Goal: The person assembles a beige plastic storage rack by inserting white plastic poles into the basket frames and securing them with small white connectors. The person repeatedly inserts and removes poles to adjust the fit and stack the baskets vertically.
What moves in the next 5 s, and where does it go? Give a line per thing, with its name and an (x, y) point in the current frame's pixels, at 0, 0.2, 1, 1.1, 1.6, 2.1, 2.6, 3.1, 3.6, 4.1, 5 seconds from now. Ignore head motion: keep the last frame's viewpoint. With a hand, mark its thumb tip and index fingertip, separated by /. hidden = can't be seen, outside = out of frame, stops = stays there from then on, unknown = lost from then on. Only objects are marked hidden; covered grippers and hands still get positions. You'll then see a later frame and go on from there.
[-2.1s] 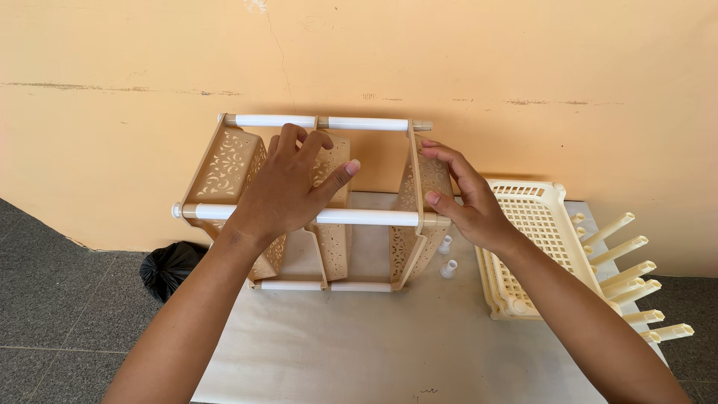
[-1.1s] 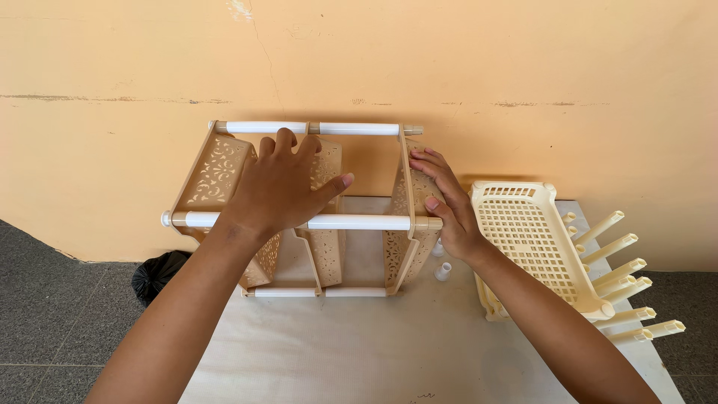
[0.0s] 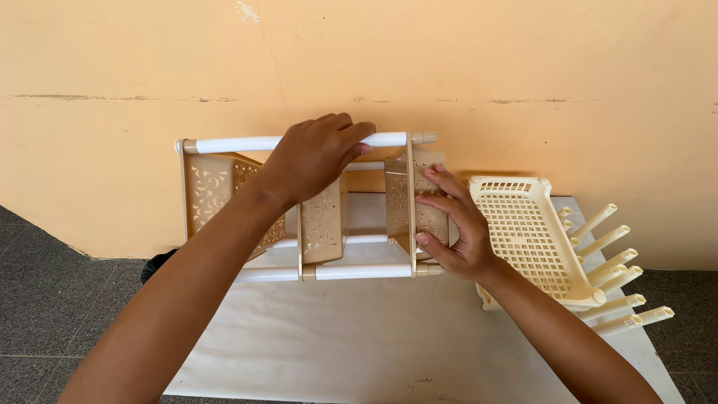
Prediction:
beige three-tier plastic rack: (314, 210) (306, 232) (316, 237) (317, 238) (314, 228) (315, 227) (315, 225) (318, 222) (318, 221) (320, 222) (313, 220)
white plastic pole: (365, 166) (362, 165) (352, 158) (353, 158) (347, 150) (348, 150) stops
left hand: (368, 151)/(369, 133) (362, 177)/(365, 158) (341, 297)/(362, 274) (342, 300)/(360, 277) (360, 298)/(370, 275) (371, 293)/(382, 267) (368, 289)/(379, 265) (356, 293)/(381, 269) (388, 313)/(369, 286) stops
right hand: (416, 232)/(418, 199) (410, 267)/(416, 231) (405, 312)/(404, 274) (400, 309)/(397, 278) (397, 300)/(392, 280) (397, 305)/(393, 278) (389, 305)/(386, 277) (392, 305)/(384, 284) (392, 306)/(388, 283) (394, 314)/(384, 287) (406, 310)/(388, 279)

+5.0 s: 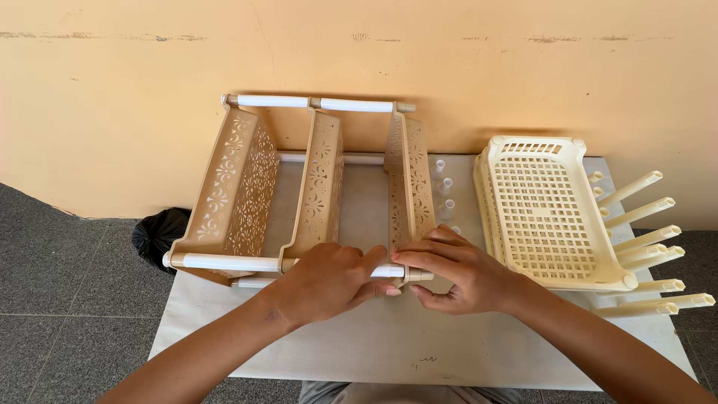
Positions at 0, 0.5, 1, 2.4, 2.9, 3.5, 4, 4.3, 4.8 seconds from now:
beige three-tier plastic rack: (312, 193) (315, 199) (300, 231) (337, 209) stops
white plastic pole: (357, 105) (359, 105) (376, 150) (433, 223) (430, 227) (431, 222) stops
left hand: (395, 295)/(377, 264) (375, 129)/(371, 94) (386, 163)/(395, 154) (395, 212)/(399, 177) (445, 332)/(406, 283) (451, 324)/(408, 286) (452, 296)/(419, 282) (452, 296)/(417, 286) (438, 240)/(409, 227)
right hand: (417, 291)/(397, 260) (407, 203)/(412, 169) (425, 196)/(439, 171) (421, 303)/(433, 270) (428, 192)/(418, 220) (427, 180)/(421, 210) (430, 177)/(424, 208) (429, 177)/(421, 209) (452, 237)/(452, 231)

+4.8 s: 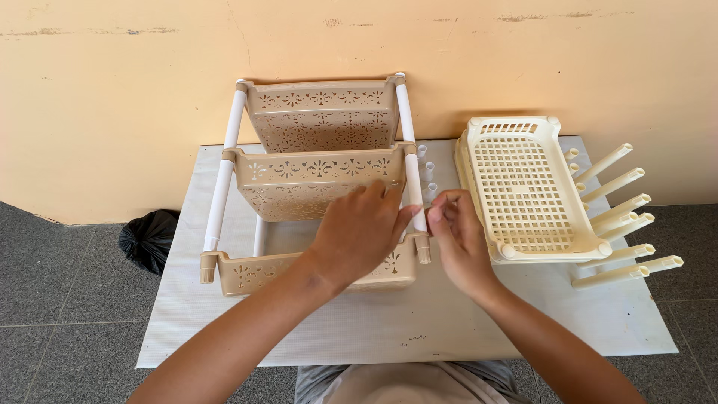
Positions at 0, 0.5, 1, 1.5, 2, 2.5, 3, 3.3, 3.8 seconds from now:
white plastic pole: (415, 193) (418, 192) (425, 192) (418, 193) (423, 197) (419, 203) (420, 203) (424, 210) (422, 212)
left hand: (418, 211)/(390, 202) (422, 150)/(416, 151) (419, 132)/(407, 135) (419, 133)/(410, 148) (407, 141)/(415, 141) (431, 235)/(388, 205) (434, 273)/(393, 259) (439, 286)/(390, 278) (439, 290)/(385, 283)
right hand: (430, 207)/(432, 203) (381, 265)/(403, 229) (371, 288)/(405, 237) (371, 291)/(403, 233) (406, 265)/(423, 221) (423, 199)/(406, 212) (414, 193)/(405, 200) (418, 166)/(419, 193) (414, 173)/(407, 194)

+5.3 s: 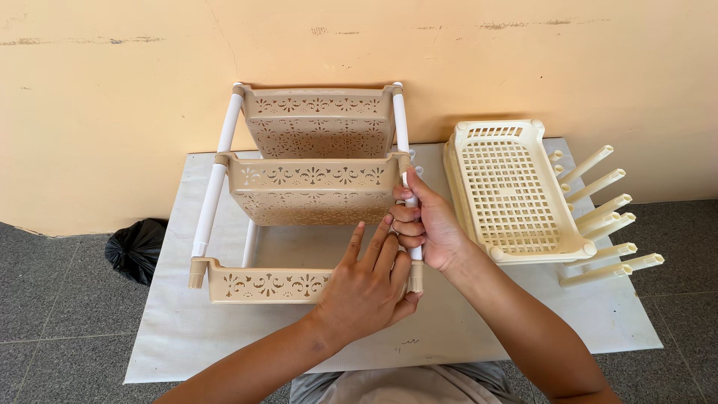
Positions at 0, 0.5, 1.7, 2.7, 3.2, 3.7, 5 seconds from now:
right hand: (414, 168)/(412, 201) (402, 169)/(406, 193) (419, 168)/(410, 200) (414, 189)/(399, 203) (417, 178)/(402, 212) (409, 171)/(414, 208) (395, 202)/(393, 223)

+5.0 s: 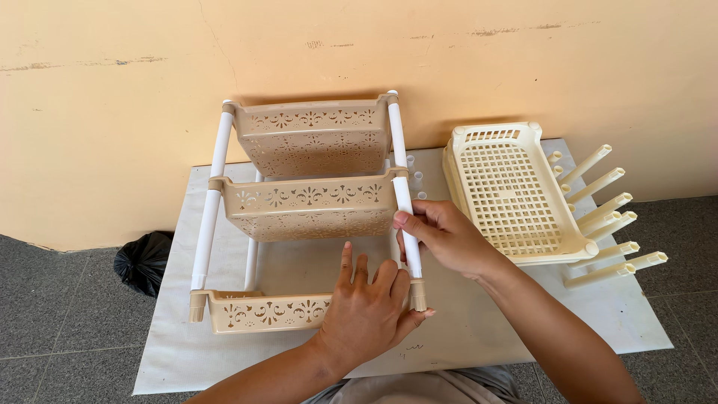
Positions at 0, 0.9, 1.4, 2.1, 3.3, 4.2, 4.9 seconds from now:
white plastic pole: (407, 227) (447, 203) (526, 260) (572, 278) (567, 281) stops
left hand: (429, 313)/(395, 275) (434, 278)/(411, 226) (483, 274)/(488, 244) (465, 368)/(469, 337) (461, 377)/(462, 344) (445, 379)/(443, 354) (209, 211)/(217, 201)
right hand: (394, 214)/(392, 234) (450, 227)/(457, 203) (510, 269)/(531, 240) (560, 279)/(583, 275) (551, 283)/(574, 280) (483, 305)/(508, 290) (408, 189)/(410, 174)

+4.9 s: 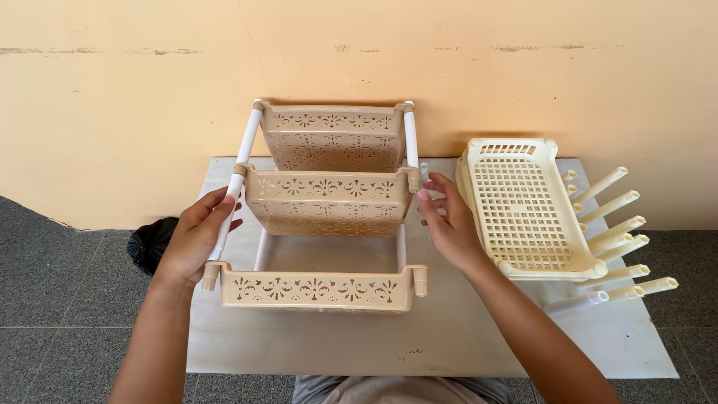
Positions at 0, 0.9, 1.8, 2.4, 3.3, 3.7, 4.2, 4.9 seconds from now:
beige three-tier plastic rack: (325, 205) (343, 182) (365, 175) (364, 170) (366, 177) (354, 186) (361, 199) (340, 176)
left hand: (230, 200)/(238, 191) (243, 237)/(234, 220) (255, 234)/(260, 227) (294, 261)/(311, 275) (325, 294)/(344, 284) (237, 256)/(254, 236) (277, 314)/(301, 317) (403, 290)/(413, 271)
right hand: (423, 192)/(425, 179) (458, 190)/(449, 172) (464, 207)/(471, 182) (347, 312)/(354, 274) (328, 317)/(339, 306) (349, 345)/(360, 335) (399, 324)/(403, 312) (412, 281)/(413, 269)

